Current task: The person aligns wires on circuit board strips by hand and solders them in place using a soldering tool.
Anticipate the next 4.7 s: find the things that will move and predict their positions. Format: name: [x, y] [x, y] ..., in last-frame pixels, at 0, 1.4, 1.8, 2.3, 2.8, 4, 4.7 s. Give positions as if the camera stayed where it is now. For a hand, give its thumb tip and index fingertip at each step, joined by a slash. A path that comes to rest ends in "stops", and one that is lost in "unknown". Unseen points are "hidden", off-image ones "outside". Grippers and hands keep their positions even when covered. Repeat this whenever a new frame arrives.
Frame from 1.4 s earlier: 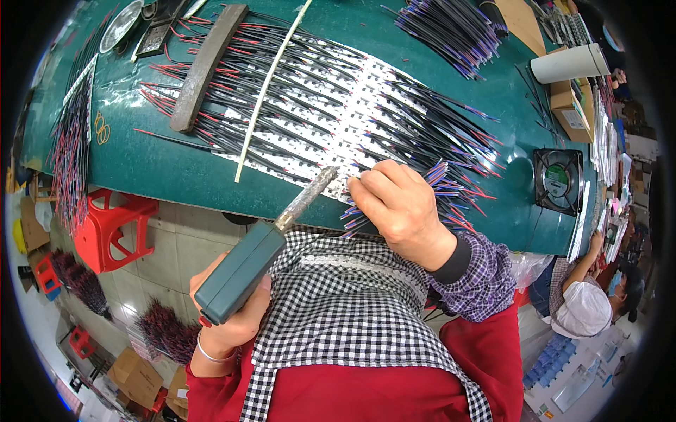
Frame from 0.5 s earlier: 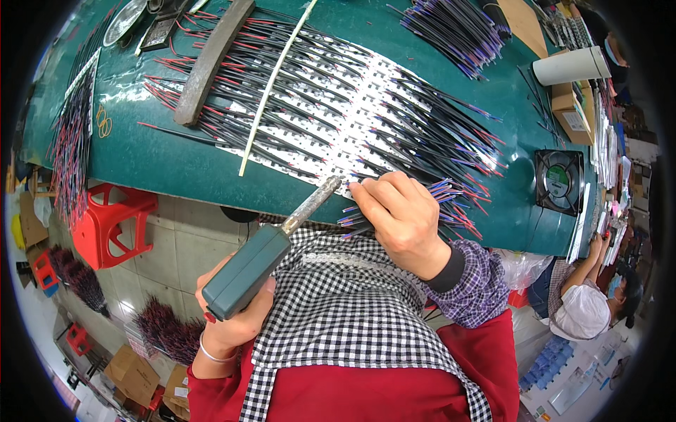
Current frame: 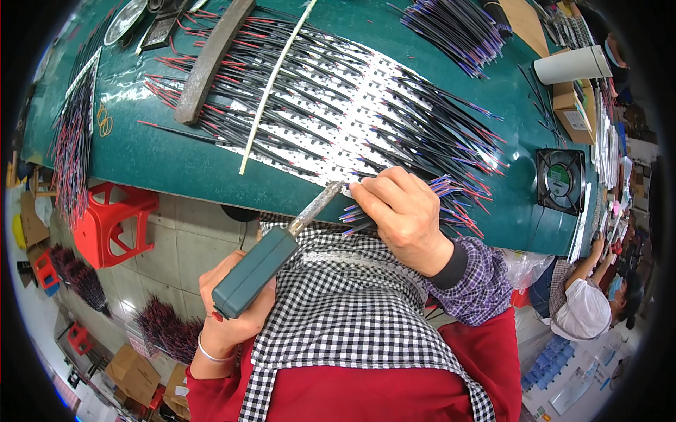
dark green soldering gun: [266, 261] [257, 270] [267, 266] [262, 262] [125, 135] [143, 89] [143, 89]
thin pale stick: [268, 84] [268, 84] [268, 84] hidden hidden [267, 183] [259, 230]
bunch of black wires with purple tips: [396, 205] [394, 206] [392, 204] [391, 208] [423, 216] [444, 36] [494, 33]
left hand: [267, 282]/[265, 270] [262, 285]/[259, 272] [268, 284]/[267, 272] [259, 279]/[253, 269] [132, 160]/[145, 147] [224, 262]/[227, 262] [235, 284]/[237, 282]
right hand: [366, 206]/[361, 189] [364, 209]/[362, 191] [365, 211]/[359, 192] [362, 214]/[356, 196] [399, 219]/[383, 192] [438, 42]/[443, 31] [468, 19]/[477, 31]

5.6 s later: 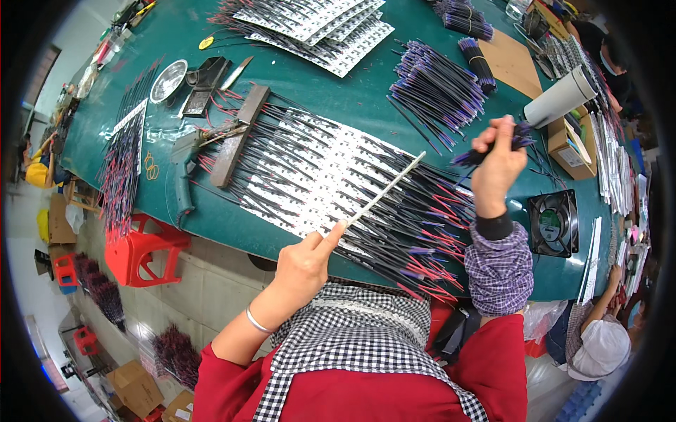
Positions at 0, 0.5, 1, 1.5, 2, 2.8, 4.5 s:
dark green soldering gun: [187, 150] [187, 150] [187, 150] [187, 150] [187, 150] [187, 150] [47, 106]
thin pale stick: [383, 191] [417, 221] [413, 230] [416, 229] [346, 250] [305, 148] [285, 158]
bunch of black wires with purple tips: [493, 148] [452, 110] [415, 77] [423, 105] [426, 128] [413, 159] [402, 163]
left hand: [325, 249]/[343, 222] [353, 278]/[376, 238] [362, 279]/[380, 245] [362, 274]/[381, 243] [281, 272]/[301, 255] [262, 211]/[267, 187] [41, 136]/[54, 111]
right hand: [508, 116]/[492, 123] [421, 124]/[423, 117] [397, 80]/[397, 76] [398, 103]/[396, 89] [407, 118]/[404, 107] [394, 157]/[380, 126] [379, 162]/[371, 144]

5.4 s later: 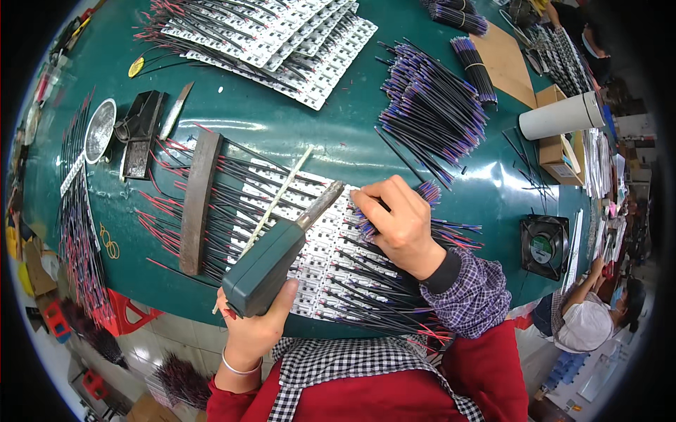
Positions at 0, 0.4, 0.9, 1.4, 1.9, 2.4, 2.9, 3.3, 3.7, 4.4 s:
dark green soldering gun: [275, 253] [285, 249] [281, 254] [286, 255] [287, 255] [257, 265] [269, 266] [270, 265] [281, 267] [272, 275]
bunch of black wires with purple tips: [398, 209] [398, 204] [397, 205] [397, 207] [397, 209] [416, 226] [408, 221] [401, 219] stops
left hand: [292, 283]/[278, 268] [297, 280]/[285, 262] [293, 285]/[286, 270] [296, 284]/[286, 265] [292, 285]/[286, 271] [280, 303]/[258, 268] [287, 295]/[273, 278] [290, 298]/[280, 284] [292, 298]/[282, 285] [285, 302]/[277, 290]
right hand: [373, 212]/[360, 196] [370, 207]/[360, 192] [368, 208]/[359, 192] [367, 211]/[360, 193] [362, 213]/[357, 194] [386, 223]/[371, 186] [373, 218]/[362, 196] [368, 221]/[358, 199] [364, 223]/[356, 204] [364, 224]/[357, 206]

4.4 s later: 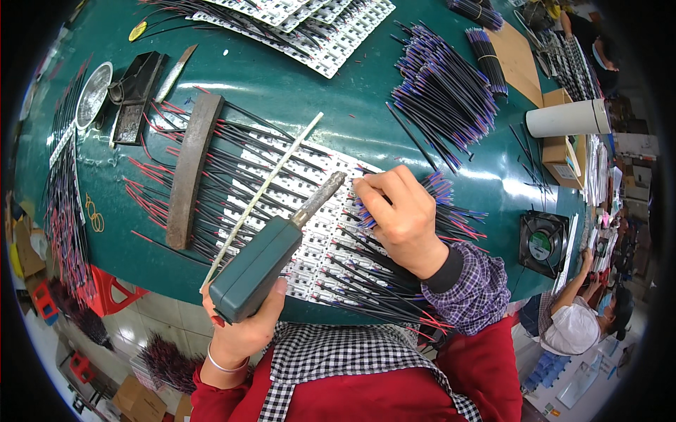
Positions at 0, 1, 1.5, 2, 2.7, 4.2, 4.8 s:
dark green soldering gun: [268, 254] [248, 265] [251, 266] [270, 268] [260, 271] [241, 277] [270, 279]
bunch of black wires with purple tips: [405, 204] [407, 208] [405, 216] [401, 217] [400, 215] [409, 234] [395, 226]
left hand: [280, 284]/[272, 271] [267, 299]/[251, 268] [274, 298]/[256, 274] [282, 295]/[272, 277] [274, 301]/[266, 282] [264, 302]/[252, 288] [278, 306]/[271, 291]
right hand: [369, 204]/[364, 185] [371, 213]/[365, 189] [374, 217]/[358, 186] [366, 218]/[357, 200] [363, 218]/[357, 198] [378, 231]/[364, 193] [364, 230]/[353, 210]

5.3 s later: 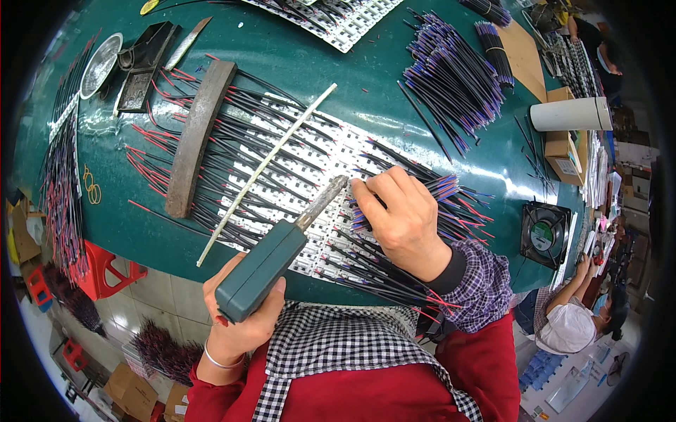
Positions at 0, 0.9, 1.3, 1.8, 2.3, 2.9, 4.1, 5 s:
dark green soldering gun: [274, 256] [274, 259] [246, 265] [253, 269] [269, 269] [258, 275] [246, 280] [260, 285]
bunch of black wires with purple tips: [404, 203] [401, 206] [412, 213] [403, 219] [399, 220] [398, 219] [395, 221] [391, 232]
left hand: [278, 286]/[273, 269] [277, 288]/[273, 274] [266, 298]/[252, 267] [268, 299]/[256, 271] [276, 295]/[271, 281] [270, 303]/[263, 289] [263, 308]/[251, 283] [271, 305]/[264, 289]
right hand: [366, 206]/[362, 185] [364, 212]/[361, 190] [377, 212]/[368, 182] [371, 219]/[355, 194] [367, 220]/[355, 196] [363, 220]/[357, 198] [366, 225]/[359, 205] [362, 233]/[349, 212]

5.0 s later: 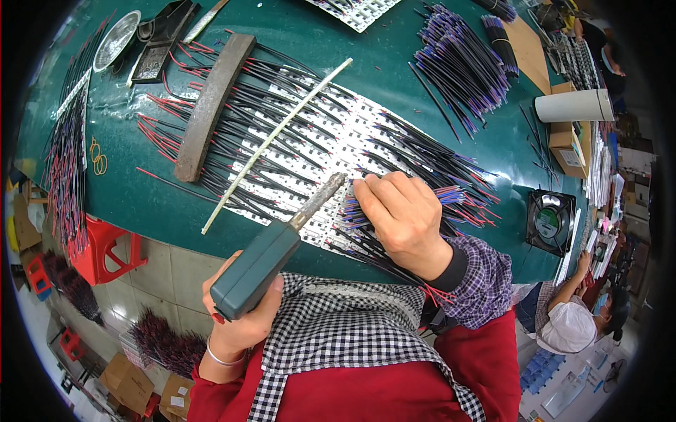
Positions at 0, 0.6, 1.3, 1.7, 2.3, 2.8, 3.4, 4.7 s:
dark green soldering gun: [267, 256] [273, 254] [274, 258] [250, 263] [235, 269] [262, 269] [268, 266] [252, 277]
bunch of black wires with purple tips: [402, 205] [401, 204] [398, 207] [397, 209] [399, 221] [394, 221] [390, 221] [388, 223]
left hand: [277, 279]/[271, 260] [277, 280]/[272, 265] [275, 284]/[272, 273] [268, 291]/[259, 270] [260, 296]/[241, 266] [271, 294]/[264, 275] [273, 292]/[269, 277] [267, 300]/[261, 284]
right hand: [373, 206]/[362, 182] [368, 207]/[364, 185] [365, 210]/[363, 190] [363, 209]/[362, 196] [374, 216]/[357, 181] [367, 221]/[354, 196] [358, 219]/[359, 202] [353, 228]/[356, 216]

